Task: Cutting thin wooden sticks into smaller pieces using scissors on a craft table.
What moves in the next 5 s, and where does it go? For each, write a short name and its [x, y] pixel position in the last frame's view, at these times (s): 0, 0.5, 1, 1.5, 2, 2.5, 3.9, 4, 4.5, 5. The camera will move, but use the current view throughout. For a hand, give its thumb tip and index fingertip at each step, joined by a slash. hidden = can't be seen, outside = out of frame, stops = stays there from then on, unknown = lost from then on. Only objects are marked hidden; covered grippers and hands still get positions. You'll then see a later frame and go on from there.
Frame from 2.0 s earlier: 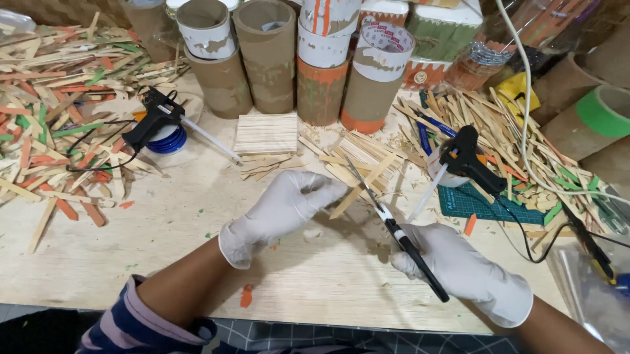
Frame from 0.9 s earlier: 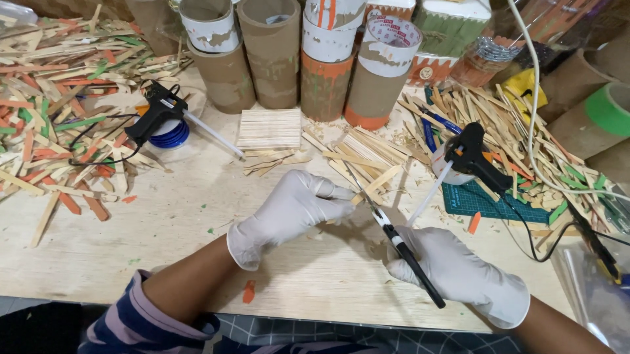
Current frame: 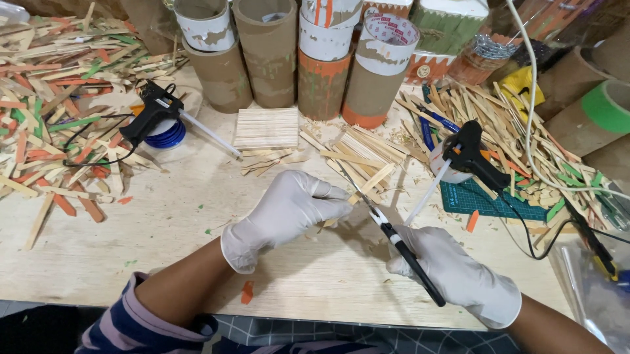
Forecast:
black and white scissors: [382, 220] [381, 220] [388, 205] [387, 217] [397, 221] [392, 222] [432, 189] [428, 188] [428, 196] [430, 196]
plain wooden craft stick: [359, 195] [358, 195] [258, 104] hidden hidden hidden hidden hidden hidden hidden
plain wooden craft stick: hidden hidden hidden hidden hidden hidden [388, 141] [384, 164] [407, 175] [403, 191]
left hand: [351, 209]/[352, 206] [350, 211]/[351, 205] [265, 116]/[263, 112] [194, 147]/[209, 144] [212, 154]/[200, 156] [268, 187]/[247, 176] [397, 139]/[393, 133] [405, 147]/[398, 135] [419, 169]/[413, 159] [419, 170]/[420, 164]
right hand: [387, 261]/[411, 259] [384, 261]/[398, 254] [382, 244]/[402, 232] [377, 255]/[402, 233] [384, 254]/[413, 240] [380, 261]/[410, 237] [404, 223]/[414, 223] [404, 226]/[415, 223] [410, 237]/[417, 230] [409, 245]/[411, 233]

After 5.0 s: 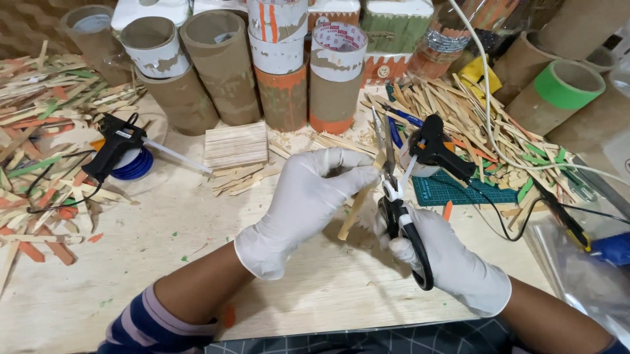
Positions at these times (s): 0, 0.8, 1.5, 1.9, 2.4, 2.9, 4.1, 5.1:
black and white scissors: [394, 195] [406, 187] [397, 192] [392, 198] [392, 199] [394, 199] [401, 206] [395, 207]
plain wooden craft stick: [362, 195] [321, 164] [354, 183] [367, 190] [367, 194] [365, 201] [366, 195] [377, 216]
left hand: [374, 172]/[375, 165] [324, 128]/[351, 140] [372, 170]/[366, 176] [377, 179]/[369, 169] [376, 181]/[372, 174] [377, 183]/[373, 173] [376, 181]/[369, 179] [383, 192]/[378, 186]
right hand: [377, 246]/[383, 232] [384, 221]/[385, 217] [392, 237]/[378, 222] [388, 245]/[376, 236] [382, 242]/[389, 238] [383, 240]/[395, 239] [400, 255]/[385, 241] [401, 252]/[387, 242]

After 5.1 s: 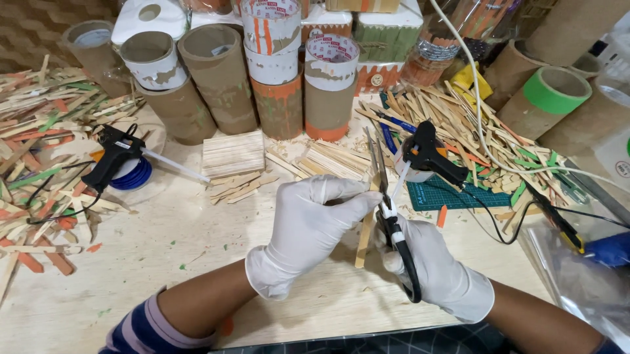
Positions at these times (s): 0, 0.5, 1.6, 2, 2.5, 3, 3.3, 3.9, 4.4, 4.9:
black and white scissors: [389, 212] [410, 188] [395, 200] [392, 201] [397, 203] [397, 203] [399, 205] [400, 204] [395, 211] [394, 208]
plain wooden craft stick: [369, 221] [356, 202] [370, 187] [373, 196] [376, 197] [376, 199] [377, 204] [351, 174] [367, 212] [370, 213]
left hand: [375, 197]/[370, 191] [367, 188]/[384, 189] [374, 196]/[374, 175] [375, 201]/[376, 191] [384, 202]/[372, 236] [377, 204]/[381, 213] [377, 209]/[385, 194] [346, 170]/[371, 174] [379, 204]/[373, 197] [380, 205]/[375, 200]
right hand: [394, 256]/[382, 247] [406, 226]/[384, 232] [379, 243]/[380, 242] [388, 240]/[398, 238] [396, 247]/[402, 250] [393, 248]/[402, 244] [391, 249]/[402, 248] [394, 246]/[381, 234] [397, 258]/[384, 254] [386, 250]/[394, 248]

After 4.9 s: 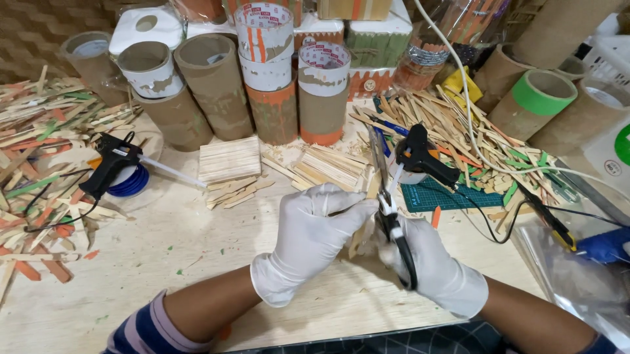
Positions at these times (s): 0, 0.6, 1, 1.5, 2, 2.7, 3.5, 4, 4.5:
black and white scissors: [388, 209] [398, 197] [374, 216] [373, 209] [377, 206] [372, 212] [370, 213] [369, 216] [349, 242]
plain wooden craft stick: [363, 214] [345, 173] [328, 133] [357, 168] [358, 165] [357, 177] [357, 178] [350, 182] [323, 213]
left hand: [372, 206]/[368, 202] [333, 182]/[351, 175] [324, 155]/[327, 152] [314, 177]/[351, 186] [347, 187]/[347, 180] [344, 189]/[335, 159] [292, 123]/[331, 160] [345, 195]/[342, 204] [318, 224]/[325, 223]
right hand: [380, 251]/[389, 249] [400, 238]/[377, 240] [388, 256]/[363, 259] [376, 246]/[361, 249] [368, 239]/[380, 239] [361, 248]/[376, 241] [366, 249]/[372, 242] [361, 252]/[372, 240] [354, 280]/[369, 280]

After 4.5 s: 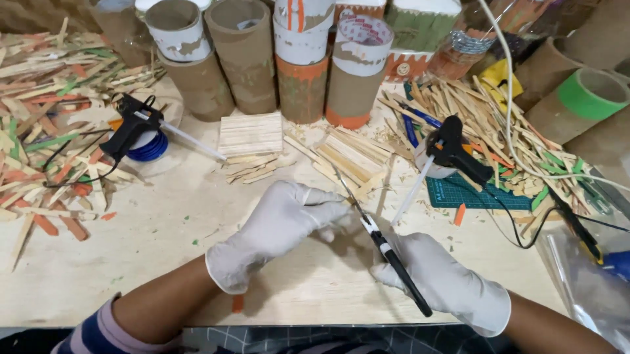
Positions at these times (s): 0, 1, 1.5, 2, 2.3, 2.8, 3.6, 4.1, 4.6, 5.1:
black and white scissors: [372, 230] [360, 242] [360, 242] [361, 247] [362, 245] [356, 241] [392, 229] [406, 214] [442, 205] [436, 189]
plain wooden craft stick: [352, 199] [332, 214] [330, 216] [335, 225] [335, 223] [221, 133] hidden hidden hidden hidden
left hand: [347, 210]/[353, 209] [326, 232]/[330, 233] [327, 234]/[331, 230] [332, 246]/[337, 237] [333, 243]/[337, 234] [231, 149]/[230, 136] [252, 155]/[246, 155] [278, 160]/[275, 141] [332, 170]/[340, 172] [351, 138]/[348, 136]
right hand: [374, 270]/[389, 271] [358, 281]/[369, 261] [356, 275]/[381, 273] [366, 285]/[376, 274] [365, 283]/[370, 262] [355, 279]/[383, 251] [379, 268]/[407, 245] [389, 256]/[415, 232] [421, 248]/[440, 230] [413, 228]/[434, 221]

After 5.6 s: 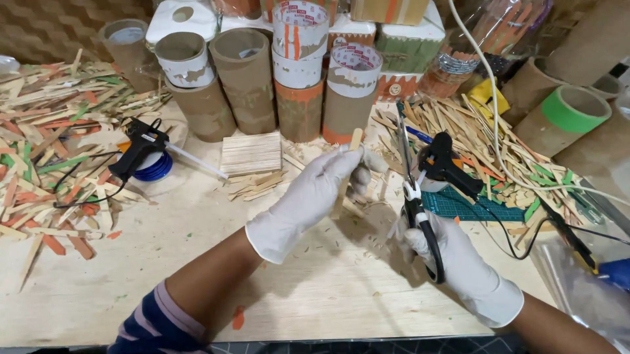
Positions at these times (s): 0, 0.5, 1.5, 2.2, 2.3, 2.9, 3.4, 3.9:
black and white scissors: [412, 195] [420, 209] [421, 216] [409, 222] stops
plain wooden craft stick: [346, 172] [365, 171] [379, 200] [389, 226] [389, 226] [388, 229] stops
left hand: [358, 150]/[381, 168] [374, 178]/[365, 147] [386, 191]/[379, 184] [395, 211]/[391, 203] [394, 210]/[391, 204] [393, 212]/[391, 206] [396, 211]/[390, 212] [393, 215]/[391, 212]
right hand: [405, 234]/[405, 240] [435, 250]/[406, 262] [425, 263]/[399, 252] [407, 264]/[413, 260] [407, 264]/[414, 259] [410, 267]/[416, 259] [405, 264]/[413, 258] [412, 265]/[407, 253]

